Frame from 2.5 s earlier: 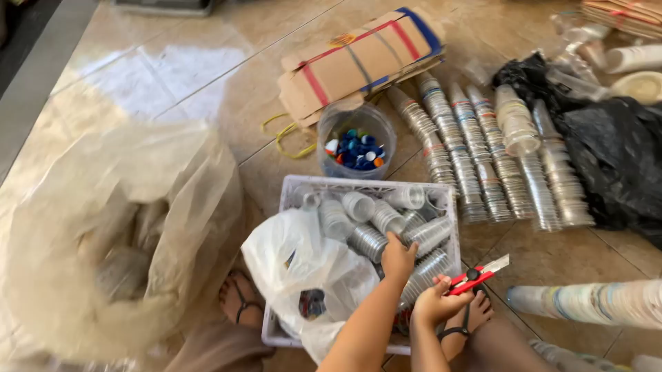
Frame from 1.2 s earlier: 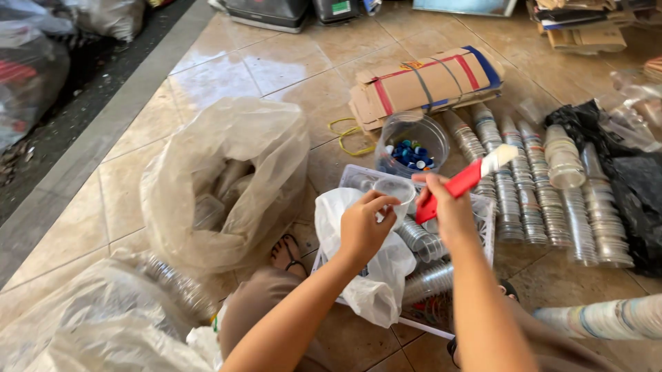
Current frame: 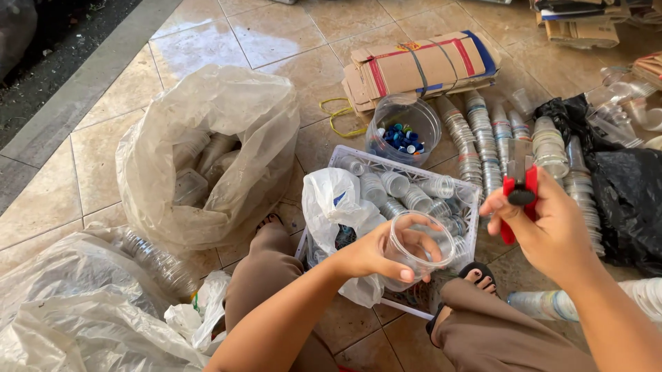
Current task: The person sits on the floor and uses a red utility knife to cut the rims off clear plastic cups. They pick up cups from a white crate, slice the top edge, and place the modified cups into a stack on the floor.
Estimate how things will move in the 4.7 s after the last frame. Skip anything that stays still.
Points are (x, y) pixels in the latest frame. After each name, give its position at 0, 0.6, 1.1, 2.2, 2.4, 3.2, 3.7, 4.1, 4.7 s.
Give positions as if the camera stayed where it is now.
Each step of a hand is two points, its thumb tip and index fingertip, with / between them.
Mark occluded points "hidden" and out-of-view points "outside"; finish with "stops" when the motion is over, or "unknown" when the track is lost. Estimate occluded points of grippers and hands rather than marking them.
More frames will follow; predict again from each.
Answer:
red utility knife: (519, 192) (488, 254) (463, 260) (449, 274) (449, 271) (442, 275) (439, 268) (440, 261) (477, 218)
clear plastic cup: (416, 249) (390, 277) (384, 282) (377, 278) (372, 275) (364, 273) (371, 269) (366, 258) (427, 235)
left hand: (408, 280)/(438, 230) (388, 243)/(428, 305) (386, 257)/(411, 307) (382, 262)/(395, 297) (377, 260)/(393, 291) (366, 260)/(388, 283) (380, 259)/(398, 273) (366, 246)/(392, 259) (415, 256)/(434, 207)
right hand: (497, 201)/(501, 193) (476, 264)/(485, 252) (455, 266)/(490, 261) (444, 282)/(476, 278) (445, 278)/(480, 278) (433, 285)/(458, 282) (433, 276)/(456, 273) (438, 262)/(444, 268) (450, 223)/(447, 214)

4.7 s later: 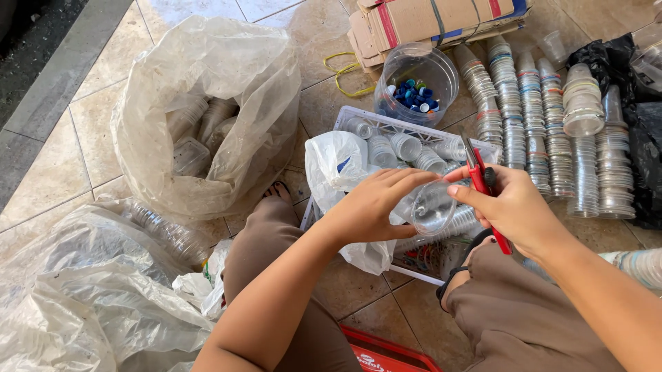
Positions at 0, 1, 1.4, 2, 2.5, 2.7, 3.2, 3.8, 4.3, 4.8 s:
red utility knife: (482, 188) (494, 185) (478, 171) (480, 204) (516, 174) (479, 193) (454, 206) stops
clear plastic cup: (426, 208) (439, 199) (414, 195) (412, 229) (407, 187) (399, 180) (403, 183) (403, 180) (409, 182) (410, 178)
left hand: (414, 230)/(434, 177) (436, 227)/(438, 169) (412, 185)/(415, 186) (419, 214)/(409, 231) (416, 217)/(413, 169) (416, 217)/(401, 158) (425, 221)/(403, 159) (432, 214)/(402, 155) (438, 208)/(403, 152) (431, 197)/(401, 143)
right hand: (452, 194)/(449, 184) (471, 175)/(471, 173) (465, 186)/(473, 160) (485, 178)/(486, 202) (540, 152)/(501, 169) (497, 173)/(462, 182) (464, 192)/(444, 209) (465, 189)/(444, 209) (460, 175)/(445, 207) (459, 173)/(447, 205)

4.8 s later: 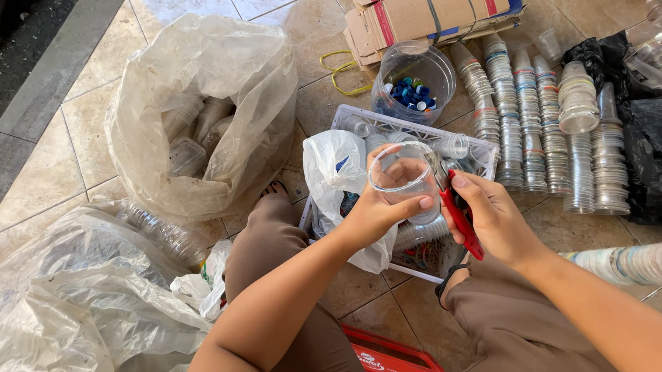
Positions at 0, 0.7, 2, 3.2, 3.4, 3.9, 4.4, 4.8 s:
left hand: (429, 200)/(399, 146) (425, 197)/(395, 148) (421, 187)/(405, 152) (415, 175)/(400, 145) (426, 183)/(408, 149) (408, 173)/(395, 143) stops
right hand: (456, 176)/(444, 208) (458, 172)/(444, 204) (457, 170)/(445, 199) (449, 175)/(441, 207) (450, 170)/(442, 203) (460, 163)/(446, 193) (456, 166)/(442, 193) (448, 172)/(437, 201)

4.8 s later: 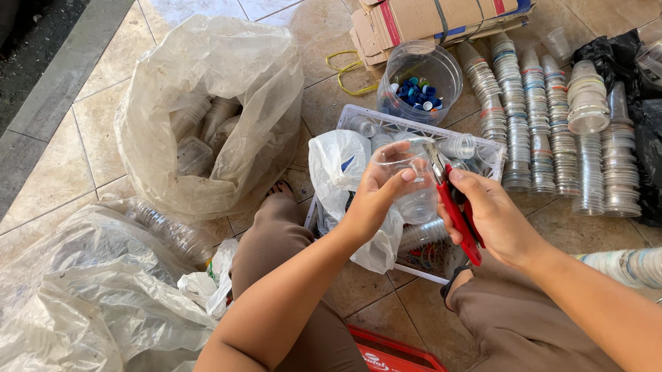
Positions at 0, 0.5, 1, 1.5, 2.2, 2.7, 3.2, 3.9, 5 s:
left hand: (408, 173)/(406, 146) (411, 173)/(410, 148) (418, 172)/(414, 151) (416, 164)/(406, 148) (425, 173)/(404, 154) (421, 169)/(403, 153) (418, 164)/(399, 152) (420, 166)/(391, 153) (416, 165)/(392, 148)

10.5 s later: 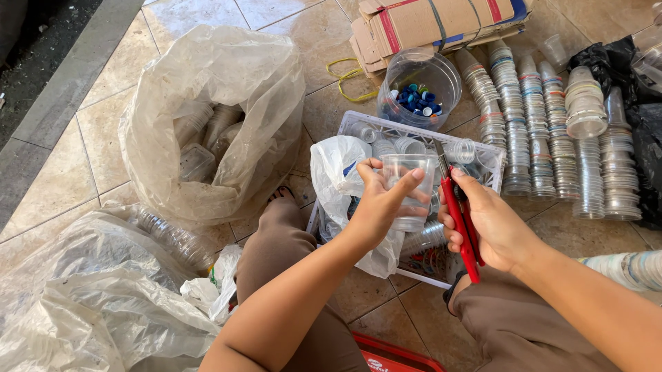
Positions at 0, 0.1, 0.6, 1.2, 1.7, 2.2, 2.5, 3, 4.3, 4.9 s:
red utility knife: (457, 212) (455, 214) (457, 210) (452, 211) (452, 211) (451, 212) (452, 212) (450, 210) (458, 210) (438, 223)
clear plastic cup: (408, 191) (404, 186) (407, 189) (401, 186) (402, 187) (399, 184) (400, 186) (403, 189) (392, 184) (364, 236)
left hand: (419, 169)/(384, 164) (414, 162)/(380, 159) (424, 169)/(383, 161) (419, 166)/(374, 158) (422, 169)/(378, 160) (409, 164)/(374, 153) (414, 165)/(375, 154) (419, 168)/(376, 157) (402, 163)/(369, 152) (362, 258)/(376, 202)
right hand: (454, 166)/(444, 200) (452, 169)/(442, 204) (455, 167)/(444, 200) (449, 171)/(442, 203) (447, 169)/(441, 201) (445, 169)/(437, 203) (447, 170)/(438, 204) (447, 168)/(438, 201) (457, 163)/(441, 196) (415, 244)/(410, 237)

